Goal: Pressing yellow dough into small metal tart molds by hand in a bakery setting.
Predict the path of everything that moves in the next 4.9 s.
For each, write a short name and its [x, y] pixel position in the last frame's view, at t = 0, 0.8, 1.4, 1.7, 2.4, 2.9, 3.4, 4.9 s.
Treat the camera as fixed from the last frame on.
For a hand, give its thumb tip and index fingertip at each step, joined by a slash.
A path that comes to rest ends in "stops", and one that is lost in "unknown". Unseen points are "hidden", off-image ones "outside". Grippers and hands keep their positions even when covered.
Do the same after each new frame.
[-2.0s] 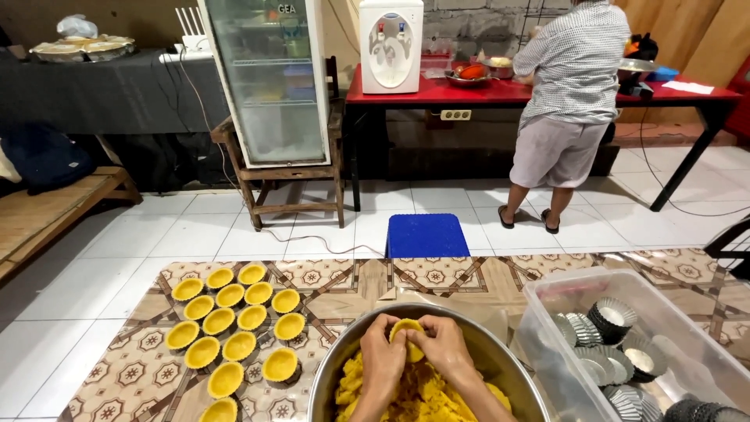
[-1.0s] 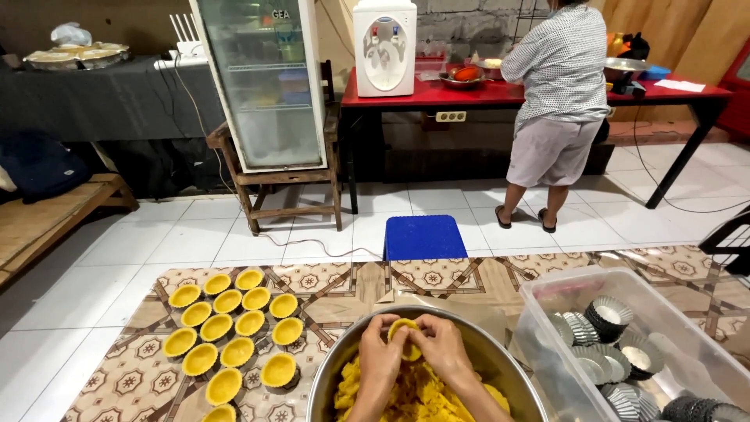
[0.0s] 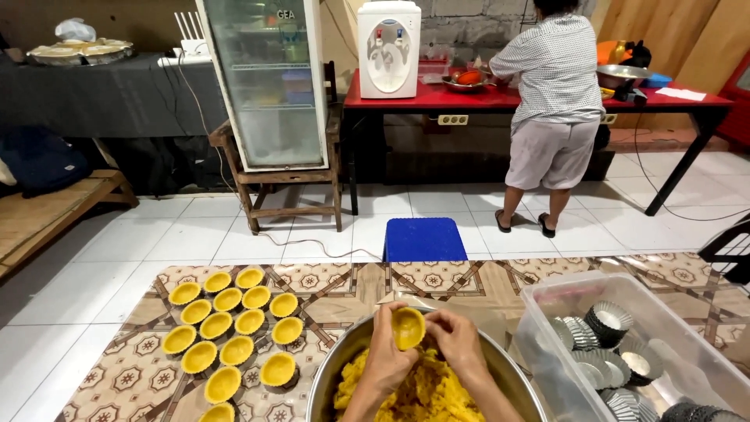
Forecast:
small metal tart mold lined with yellow dough: [408, 327] [409, 332] [411, 333] [411, 332] [406, 336] [407, 338] [409, 342] [410, 345]
left hand: [413, 354]/[410, 311] [415, 356]/[409, 316] [405, 360]/[407, 318] [428, 353]/[415, 309] [408, 335]/[408, 324] [397, 334]/[407, 323] [401, 335]/[408, 331] [400, 338]/[409, 334]
right hand: [427, 328]/[423, 324] [432, 312]/[423, 318] [413, 327]/[413, 332] [417, 327]/[414, 331] [411, 327]/[410, 341] [408, 334]/[409, 338] [406, 342]/[412, 344] [406, 336]/[406, 341]

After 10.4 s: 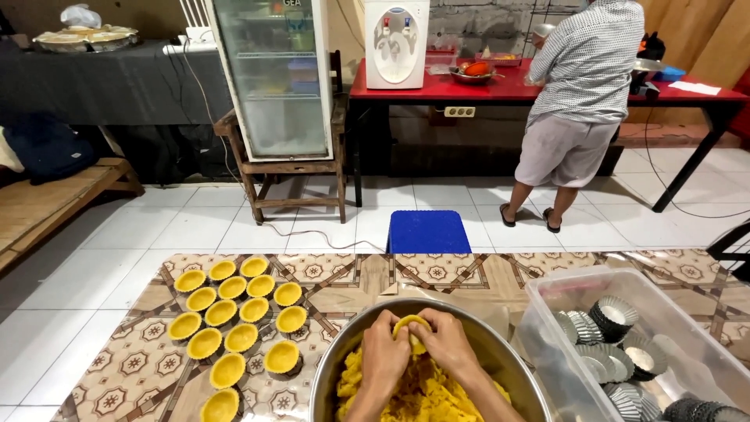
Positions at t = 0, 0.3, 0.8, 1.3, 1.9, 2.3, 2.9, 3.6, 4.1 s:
left hand: [405, 328]/[406, 332] [404, 330]/[404, 331] [407, 323]/[411, 322] [431, 349]/[410, 311] [428, 352]/[416, 315] [416, 359]/[417, 315] [417, 360]/[419, 311] [418, 358]/[414, 308] [416, 362]/[419, 304]
right hand: [413, 325]/[412, 334] [410, 326]/[418, 340] [403, 328]/[401, 336] [416, 310]/[410, 325] [434, 324]/[422, 321] [416, 313]/[421, 327] [431, 303]/[428, 326] [421, 310]/[414, 322] [427, 311]/[427, 330]

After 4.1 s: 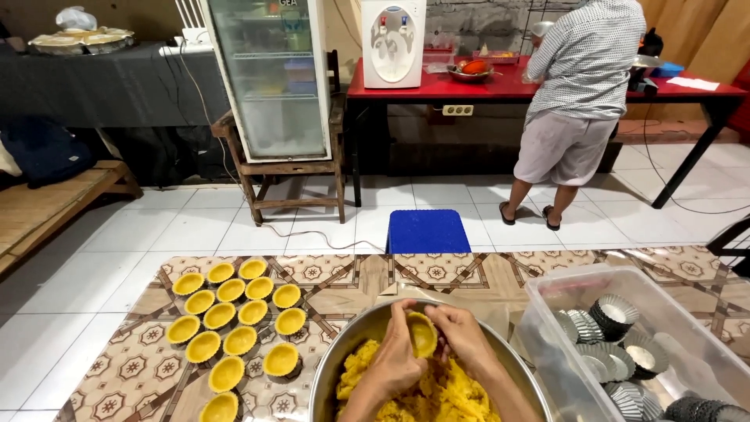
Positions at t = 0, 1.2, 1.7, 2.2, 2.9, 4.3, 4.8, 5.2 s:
small metal tart mold lined with yellow dough: [421, 334] [413, 326] stops
left hand: [415, 363]/[418, 304] [413, 354]/[414, 309] [412, 354]/[411, 303] [418, 354]/[421, 298] [429, 346]/[405, 307] [405, 354]/[413, 306] [419, 348]/[411, 311] [417, 353]/[407, 297]
right hand: [426, 311]/[426, 331] [431, 310]/[429, 325] [414, 318]/[414, 315] [420, 321]/[417, 319] [415, 313]/[406, 317] [429, 303]/[413, 314] [415, 309]/[413, 330] [416, 311]/[408, 319]

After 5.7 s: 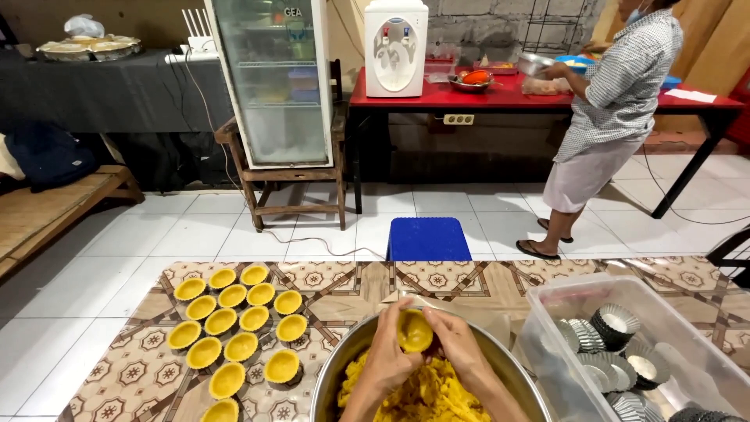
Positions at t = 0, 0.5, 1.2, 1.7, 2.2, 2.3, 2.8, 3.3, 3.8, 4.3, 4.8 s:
left hand: [417, 357]/[415, 299] [418, 357]/[418, 313] [415, 335]/[421, 324] [401, 336]/[412, 321] [406, 330]/[417, 330] [404, 334]/[416, 332] [413, 334]/[413, 319] [401, 338]/[412, 332] [403, 333]/[408, 326] [404, 329]/[413, 323] [405, 340]/[418, 318]
right hand: [425, 312]/[415, 330] [421, 322]/[412, 317] [418, 326]/[411, 329] [406, 343]/[402, 337] [410, 337]/[404, 341] [408, 340]/[405, 343] [411, 331]/[408, 336] [409, 337]/[409, 340] [409, 334]/[401, 338] [407, 342]/[404, 340] [409, 335]/[401, 326]

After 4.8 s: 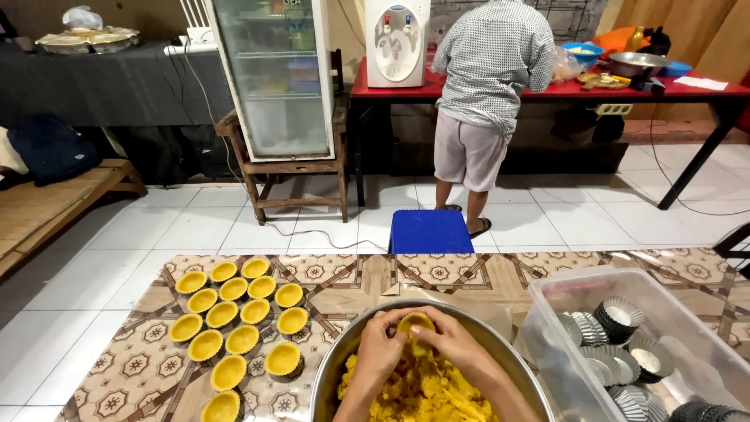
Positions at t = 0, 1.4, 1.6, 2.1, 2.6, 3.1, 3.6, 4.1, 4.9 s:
small metal tart mold lined with yellow dough: [416, 331] [439, 324] [473, 321] [434, 323] [423, 330] [419, 337] [415, 341] stops
left hand: [407, 333]/[420, 310] [442, 351]/[432, 302] [470, 347]/[465, 309] [444, 344]/[429, 300] [418, 342]/[424, 316] [408, 332]/[415, 330] [408, 335]/[413, 334] stops
right hand: [411, 327]/[402, 319] [428, 332]/[426, 317] [463, 325]/[459, 314] [429, 316]/[424, 315] [415, 323]/[413, 321] [412, 331]/[413, 330] [414, 327]/[409, 333] [413, 332]/[412, 344] [415, 336]/[411, 341]

